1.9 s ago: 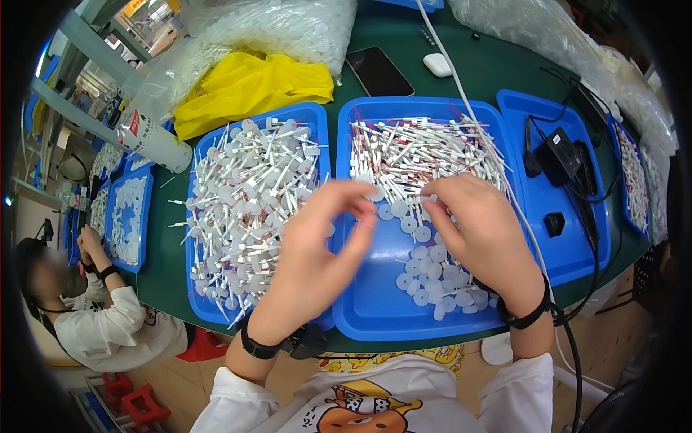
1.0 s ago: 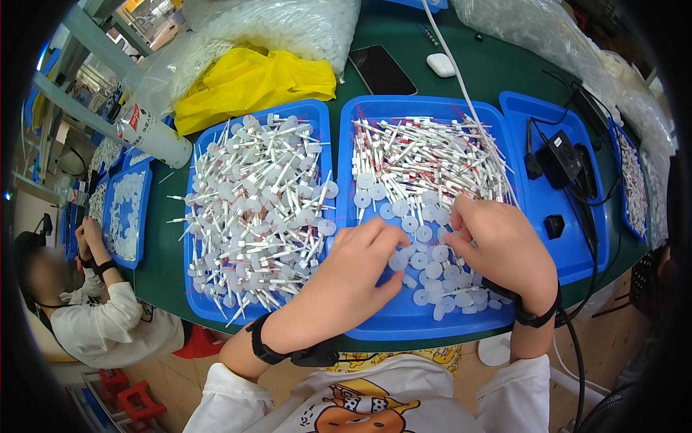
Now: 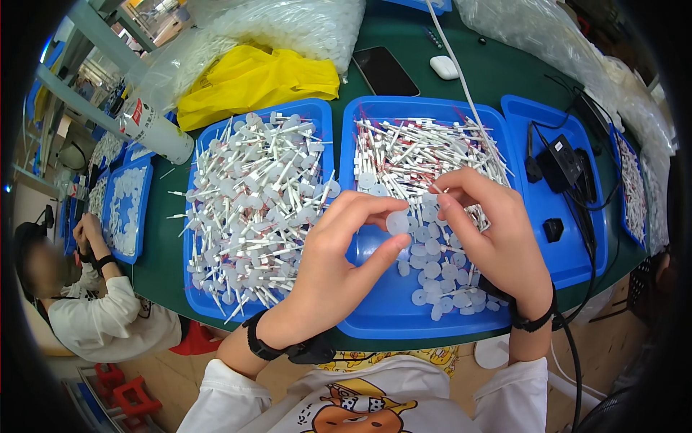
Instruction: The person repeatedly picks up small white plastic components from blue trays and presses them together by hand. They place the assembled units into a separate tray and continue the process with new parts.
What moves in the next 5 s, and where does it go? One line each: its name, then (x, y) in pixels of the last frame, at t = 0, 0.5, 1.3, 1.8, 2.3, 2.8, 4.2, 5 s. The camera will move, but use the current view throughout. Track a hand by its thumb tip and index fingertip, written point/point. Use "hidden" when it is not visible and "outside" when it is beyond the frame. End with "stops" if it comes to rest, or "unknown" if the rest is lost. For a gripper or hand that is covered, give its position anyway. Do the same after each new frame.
translucent white plastic disc: (398, 223) (381, 218) (385, 208) (389, 210) (399, 220) (396, 218) stops
white plastic stem with red wire: (441, 192) (432, 236) (430, 221) (430, 226) (427, 220) (425, 217) (451, 198) (451, 193)
left hand: (401, 240)/(400, 206) (391, 237)/(387, 197) (383, 231)/(385, 185) (389, 236)/(388, 189) (397, 241)/(402, 197) (397, 240)/(398, 198) (390, 230)/(391, 199) (391, 232)/(392, 201)
right hand: (441, 203)/(438, 197) (425, 243)/(412, 221) (434, 233)/(410, 209) (431, 236)/(404, 214) (425, 229)/(431, 216) (425, 227)/(424, 208) (445, 213)/(440, 180) (449, 206)/(450, 145)

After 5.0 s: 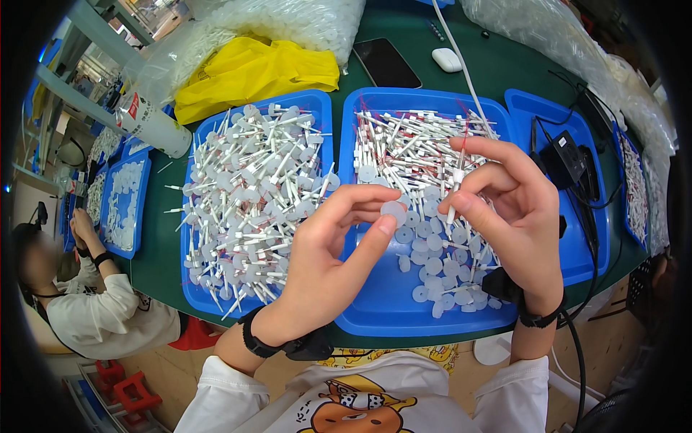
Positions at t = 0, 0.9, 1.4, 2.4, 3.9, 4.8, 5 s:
translucent white plastic disc: (394, 214) (390, 213) (390, 214) hidden (396, 213) (404, 241) (401, 230)
white plastic stem with red wire: (455, 187) (464, 176) (458, 182) (442, 198) (430, 219) (417, 237) (427, 226)
right hand: (453, 201)/(455, 138) (463, 190)/(464, 129) (455, 200)/(456, 138) (443, 219)/(443, 167) (429, 230)/(419, 208) (425, 248)/(425, 236) (426, 234)/(422, 216)

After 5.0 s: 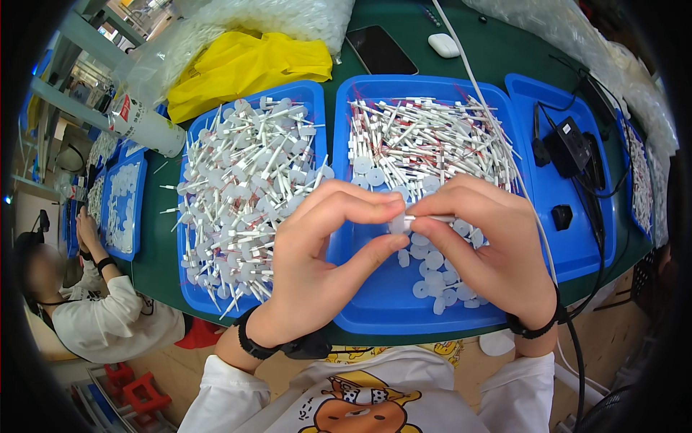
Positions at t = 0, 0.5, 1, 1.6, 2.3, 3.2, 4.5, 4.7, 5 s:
translucent white plastic disc: hidden hidden hidden hidden hidden (386, 196) (410, 203) (415, 198) (426, 191)
white plastic stem with red wire: hidden hidden (463, 240) hidden hidden (422, 199) (430, 206) hidden hidden
left hand: (393, 243)/(392, 207) (355, 224)/(357, 182) (406, 280)/(413, 259) (418, 263)/(431, 244) (403, 205)/(395, 166) (384, 222)/(386, 178) (414, 219)/(415, 185) (421, 214)/(418, 181) (428, 206)/(423, 180)
right hand: (426, 228)/(421, 208) (446, 198)/(447, 180) (460, 242)/(464, 233) (450, 236)/(458, 229) (465, 198)/(447, 167) (438, 220)/(416, 185) (436, 208)/(428, 197) (445, 202)/(437, 195) (455, 197)/(447, 190)

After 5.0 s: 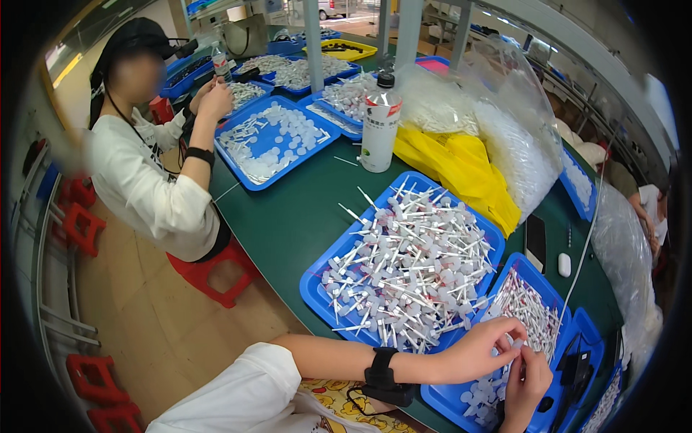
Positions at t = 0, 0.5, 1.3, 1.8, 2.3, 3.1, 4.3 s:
translucent white plastic disc: (518, 344) hidden hidden hidden (518, 359) (507, 375) hidden
white plastic stem with red wire: hidden hidden hidden hidden (527, 366) (515, 378) hidden
left hand: (514, 352)/(520, 338) (527, 350)/(525, 346) (543, 349)/(540, 343) (532, 348)/(531, 342) (511, 369)/(525, 352) (491, 389)/(512, 370) (415, 287)/(442, 255)
right hand: (520, 356)/(523, 350) (525, 355)/(531, 351) (545, 352)/(546, 350) (533, 357)/(539, 345) (514, 372)/(528, 360) (506, 385)/(519, 377) (528, 362)/(534, 349)

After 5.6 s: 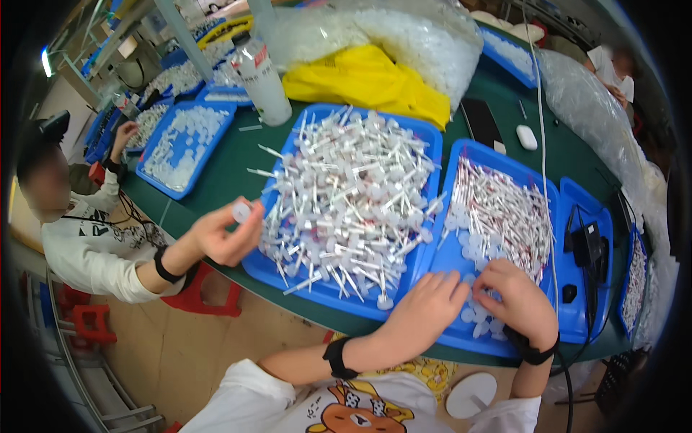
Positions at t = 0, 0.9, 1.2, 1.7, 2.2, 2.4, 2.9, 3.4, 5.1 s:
translucent white plastic disc: hidden (449, 275) (446, 274) (442, 285) (448, 286) (460, 281) (465, 279) (463, 277) (471, 322)
white plastic stem with red wire: hidden hidden (472, 293) (474, 283) (495, 254) (525, 251) (521, 276) (520, 271) (478, 326)
left hand: (448, 307)/(461, 286) (444, 286)/(450, 266) (441, 286)/(449, 264) (445, 296)/(439, 275) (450, 301)/(449, 273) (457, 296)/(458, 268) (463, 288)/(466, 265) (459, 292)/(461, 266) (462, 329)/(476, 312)
right hand: (481, 300)/(484, 292) (477, 299)/(481, 289) (473, 299)/(478, 290) (476, 290)/(483, 283) (489, 272)/(493, 257) (509, 264)/(516, 241) (510, 288)/(520, 274) (510, 283)/(521, 265) (484, 330)/(500, 321)

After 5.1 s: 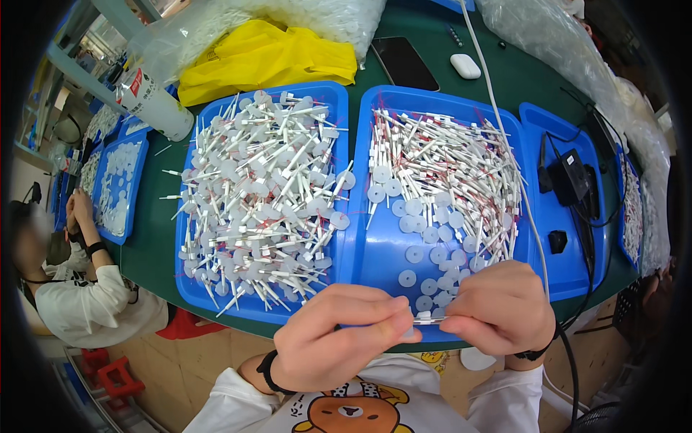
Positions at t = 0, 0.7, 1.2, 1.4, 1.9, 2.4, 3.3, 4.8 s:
translucent white plastic disc: (409, 326) (386, 335) hidden hidden hidden hidden hidden hidden
white plastic stem with red wire: (428, 320) (407, 322) (206, 309) stops
translucent white plastic disc: hidden hidden hidden hidden (403, 278) (410, 272) (417, 273) (422, 315)
white plastic stem with red wire: hidden hidden hidden hidden hidden (457, 215) (497, 273) (444, 313)
left hand: (405, 330)/(407, 318) (379, 340)/(371, 315) (359, 299)/(368, 278) (409, 292)/(416, 272) (405, 288)/(414, 269) (405, 289)/(407, 254) (412, 292)/(406, 253) (418, 329)/(414, 310)
right hand: (433, 329)/(453, 315) (421, 316)/(429, 303) (465, 238)/(468, 238) (470, 239)/(472, 234) (458, 243)/(468, 238) (464, 234)/(468, 208) (462, 283)/(471, 272) (434, 321)/(450, 299)

